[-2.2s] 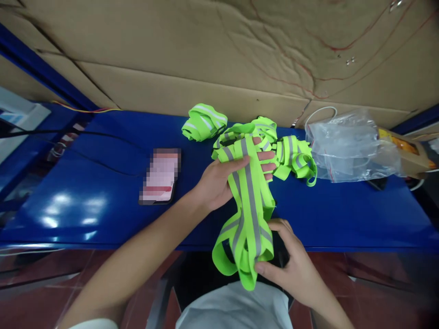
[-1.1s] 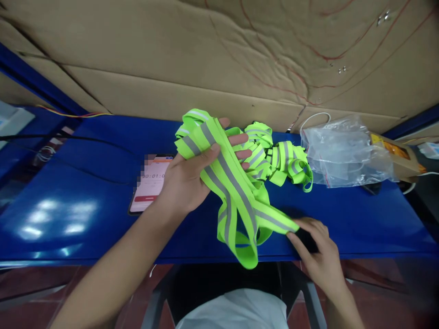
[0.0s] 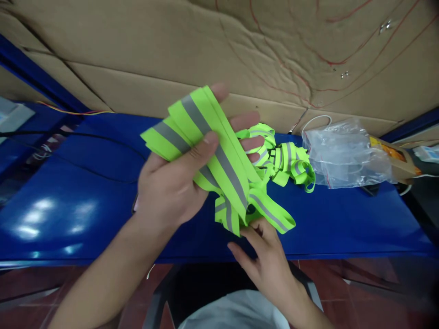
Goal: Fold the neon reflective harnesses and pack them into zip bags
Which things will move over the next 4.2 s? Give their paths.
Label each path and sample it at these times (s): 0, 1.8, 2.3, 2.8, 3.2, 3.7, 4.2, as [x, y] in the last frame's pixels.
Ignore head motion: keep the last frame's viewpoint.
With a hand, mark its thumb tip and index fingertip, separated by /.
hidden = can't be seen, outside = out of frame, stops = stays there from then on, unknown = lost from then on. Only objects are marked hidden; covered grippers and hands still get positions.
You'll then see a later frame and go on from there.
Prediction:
neon green reflective harness: [219, 164] [249, 284] [269, 279] [324, 292] [281, 242] [269, 224] [254, 205]
right hand: [236, 246]/[238, 237] [252, 212]/[239, 238] [301, 255]/[259, 230] [371, 301]/[326, 253] [304, 203]/[287, 176] [282, 177]/[278, 158] [264, 178]/[263, 146]

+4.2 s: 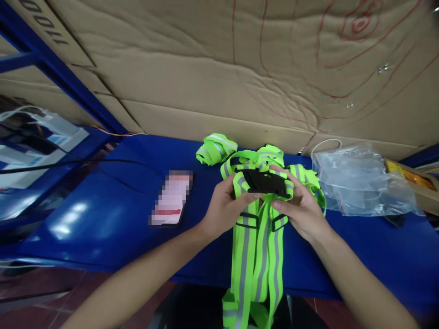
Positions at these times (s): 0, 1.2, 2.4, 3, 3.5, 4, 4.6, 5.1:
neon green reflective harness: [259, 228] [252, 230] [253, 225] [255, 226] [259, 219] [252, 225] [260, 213] [269, 210]
left hand: [265, 190]/[257, 185] [269, 211]/[263, 187] [264, 198]/[276, 206] [245, 190]/[278, 197] [265, 209]/[272, 194] [256, 187]/[270, 188] [267, 206]/[267, 193] [273, 232]/[273, 214]
right hand: [270, 202]/[270, 170] [268, 206]/[266, 191] [278, 204]/[270, 177] [281, 200]/[269, 189] [281, 199]/[274, 179] [278, 204]/[262, 194] [265, 207]/[266, 183] [278, 211]/[290, 182]

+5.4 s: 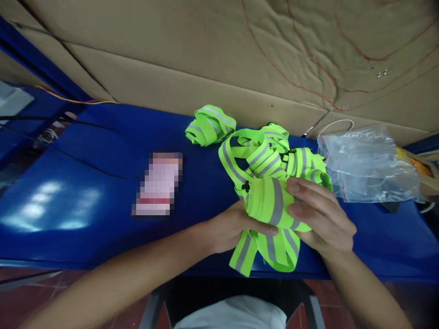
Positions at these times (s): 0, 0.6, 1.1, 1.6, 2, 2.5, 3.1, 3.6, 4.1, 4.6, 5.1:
neon green reflective harness: [273, 210] [261, 190] [272, 197] [271, 211] [263, 197] [268, 197] [278, 198] [281, 197] [261, 182] [253, 176] [265, 187]
left hand: [286, 234]/[289, 203] [278, 208]/[282, 181] [284, 225]/[267, 169] [268, 213]/[284, 202] [297, 226]/[280, 186] [289, 227]/[284, 212] [290, 228]/[288, 217] [279, 236]/[282, 221] [262, 189]/[279, 181] [267, 191]/[263, 174] [272, 215]/[272, 187]
right hand: [285, 217]/[287, 212] [291, 209]/[272, 199] [273, 204]/[272, 178] [277, 198]/[279, 181] [269, 190]/[274, 178] [269, 206]/[271, 176] [277, 203]/[278, 171] [279, 206]/[284, 174] [277, 204]/[262, 192] [280, 200]/[269, 197] [278, 190]/[268, 169]

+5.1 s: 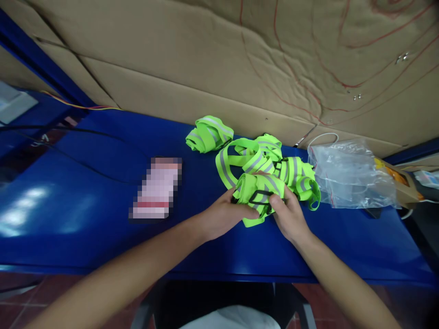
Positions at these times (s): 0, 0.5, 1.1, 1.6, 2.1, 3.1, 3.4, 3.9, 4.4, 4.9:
neon green reflective harness: [259, 192] [272, 192] [261, 196] [264, 201] [254, 186] [239, 173] [239, 173] [245, 176] [252, 182] [269, 187]
clear plastic zip bag: [343, 168] [343, 168] [342, 165] [319, 153] [284, 155] [282, 168] [283, 166] [306, 166] [306, 178] [316, 188]
left hand: [265, 217]/[265, 192] [278, 219]/[274, 181] [273, 209]/[269, 191] [271, 212]/[269, 190] [262, 191]/[258, 175] [249, 173]/[236, 158] [248, 172]/[236, 159] [247, 173]/[251, 167] [256, 188]/[251, 164] [259, 193]/[265, 175]
right hand: [271, 195]/[262, 176] [272, 199]/[277, 176] [319, 160]/[321, 158] [308, 175]/[308, 177] [285, 188]/[282, 187] [257, 199]/[255, 198] [262, 196]/[257, 197] [259, 195]/[262, 178] [255, 204]/[249, 190] [257, 209]/[253, 187]

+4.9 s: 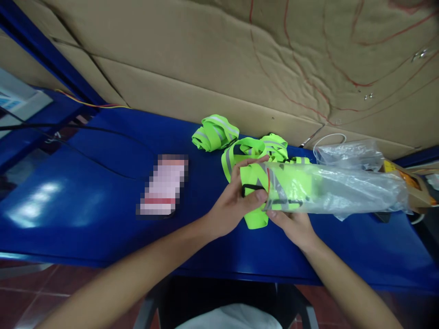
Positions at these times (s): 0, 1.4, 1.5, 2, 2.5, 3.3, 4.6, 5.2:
neon green reflective harness: [276, 186] [287, 181] [286, 179] [278, 176] [302, 230] [269, 223] [270, 229] [272, 237]
clear plastic zip bag: [326, 189] [295, 174] [293, 172] [280, 174] [309, 219] [270, 219] [270, 224] [271, 231]
left hand: [267, 192]/[273, 175] [268, 178]/[262, 172] [267, 178]/[256, 169] [265, 176]/[263, 171] [311, 197]/[310, 186] [268, 190]/[269, 189] [265, 188]/[273, 192] [275, 209]/[280, 200]
right hand: [264, 209]/[259, 186] [264, 210]/[258, 191] [277, 202]/[261, 195] [283, 190]/[311, 166] [328, 203]/[367, 174] [287, 189]/[284, 190] [285, 194]/[286, 198] [280, 198]/[283, 202]

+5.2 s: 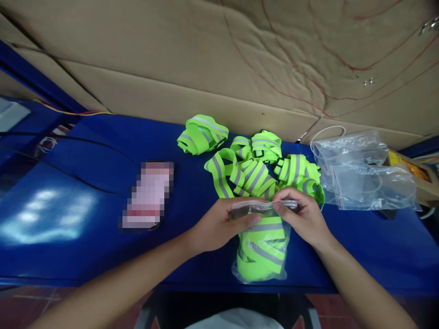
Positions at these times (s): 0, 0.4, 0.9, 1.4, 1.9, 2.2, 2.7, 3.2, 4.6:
neon green reflective harness: [262, 249] [263, 250] [265, 257] [267, 263] [269, 257] [268, 257] [267, 258] [265, 263] [267, 253]
clear plastic zip bag: [261, 241] [262, 244] [265, 250] [267, 256] [268, 251] [267, 251] [266, 252] [264, 256] [268, 245]
left hand: [264, 218]/[271, 205] [264, 221]/[271, 205] [268, 239]/[268, 192] [270, 242]/[273, 197] [256, 212]/[255, 212] [252, 210]/[253, 212] [255, 213]/[254, 217] [255, 214]/[256, 216] [261, 226]/[258, 206]
right hand: [272, 203]/[275, 207] [271, 208]/[270, 208] [272, 215]/[273, 215] [272, 219]/[274, 221] [276, 212]/[278, 214] [274, 214]/[275, 214] [271, 215]/[272, 216] [268, 218]/[268, 219] [284, 215]/[286, 217]

